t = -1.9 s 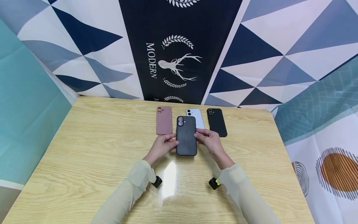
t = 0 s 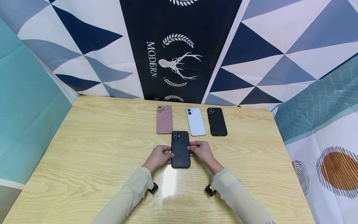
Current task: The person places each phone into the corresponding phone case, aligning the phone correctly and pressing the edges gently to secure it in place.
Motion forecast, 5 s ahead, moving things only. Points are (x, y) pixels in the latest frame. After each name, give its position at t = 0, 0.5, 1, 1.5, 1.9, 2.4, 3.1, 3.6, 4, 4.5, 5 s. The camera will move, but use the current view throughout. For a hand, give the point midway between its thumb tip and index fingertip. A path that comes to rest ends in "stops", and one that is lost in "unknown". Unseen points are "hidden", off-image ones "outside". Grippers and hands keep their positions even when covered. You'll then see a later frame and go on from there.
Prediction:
left hand: (178, 152) (179, 151) (179, 151) (179, 152) (179, 152) (178, 150) (164, 132) (158, 122) (161, 116) (163, 117) (164, 119)
right hand: (194, 146) (195, 145) (194, 145) (194, 146) (195, 145) (196, 143) (206, 132) (209, 125) (209, 121) stops

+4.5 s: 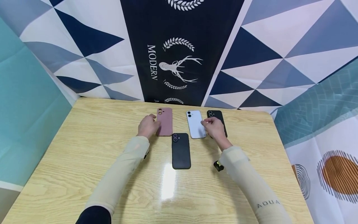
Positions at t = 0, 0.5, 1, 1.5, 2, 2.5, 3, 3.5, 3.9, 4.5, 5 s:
right hand: (209, 121) (209, 121) (209, 122) (209, 124) (206, 126) (203, 126) (202, 126) (204, 124) (204, 123) (210, 121) (212, 121)

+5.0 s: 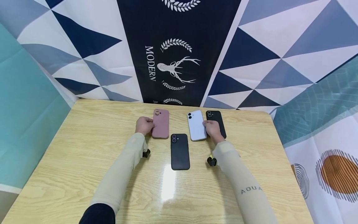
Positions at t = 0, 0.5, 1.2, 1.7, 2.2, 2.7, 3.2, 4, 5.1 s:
pink phone case: (161, 124) (161, 122) (167, 119) (174, 120) (176, 121) (178, 121) (179, 122) (181, 124) (181, 124)
pale blue phone: (197, 125) (196, 124) (190, 121) (190, 121) (190, 121) (190, 122) (191, 125) (193, 129) (192, 131)
left hand: (160, 123) (160, 122) (165, 119) (172, 119) (175, 121) (176, 121) (178, 122) (180, 124) (179, 126)
right hand: (210, 121) (210, 120) (204, 119) (202, 118) (200, 118) (197, 119) stops

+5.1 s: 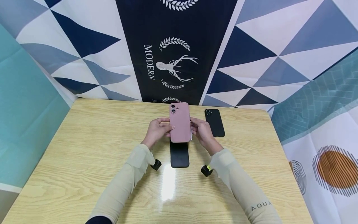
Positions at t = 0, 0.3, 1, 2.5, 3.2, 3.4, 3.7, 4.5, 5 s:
pink phone case: (180, 123) (180, 123) (181, 127) (181, 139) (181, 137) (180, 138) (179, 137) (168, 121) (168, 121)
left hand: (178, 124) (178, 124) (179, 127) (174, 128) (177, 130) (177, 131) (176, 130) (163, 121) (162, 119)
right hand: (195, 118) (193, 119) (192, 121) (188, 130) (188, 128) (187, 129) (187, 127) (187, 132) (186, 132)

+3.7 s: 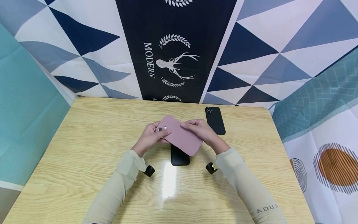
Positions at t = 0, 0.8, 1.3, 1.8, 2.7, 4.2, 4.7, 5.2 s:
pink phone case: (180, 135) (168, 119) (168, 119) (168, 119) (171, 129) (172, 126) (178, 116) (175, 116)
pale blue phone: hidden hidden hidden hidden hidden (172, 126) (178, 116) (175, 116)
left hand: (176, 128) (163, 119) (163, 118) (162, 118) (165, 123) (167, 120) (174, 130) (169, 127)
right hand: (187, 126) (188, 130) (187, 131) (186, 130) (187, 128) (186, 124) (190, 116) (194, 116)

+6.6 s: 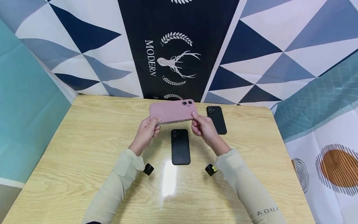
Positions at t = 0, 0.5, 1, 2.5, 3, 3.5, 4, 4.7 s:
pink phone case: (173, 112) (173, 111) (176, 111) (179, 108) (181, 111) (177, 115) (179, 116) (182, 126)
left hand: (166, 120) (166, 120) (167, 122) (172, 124) (176, 128) (170, 121) (171, 125) (177, 135)
right hand: (200, 119) (199, 118) (184, 122) (184, 114) (187, 116) (184, 119) (191, 111) (203, 107)

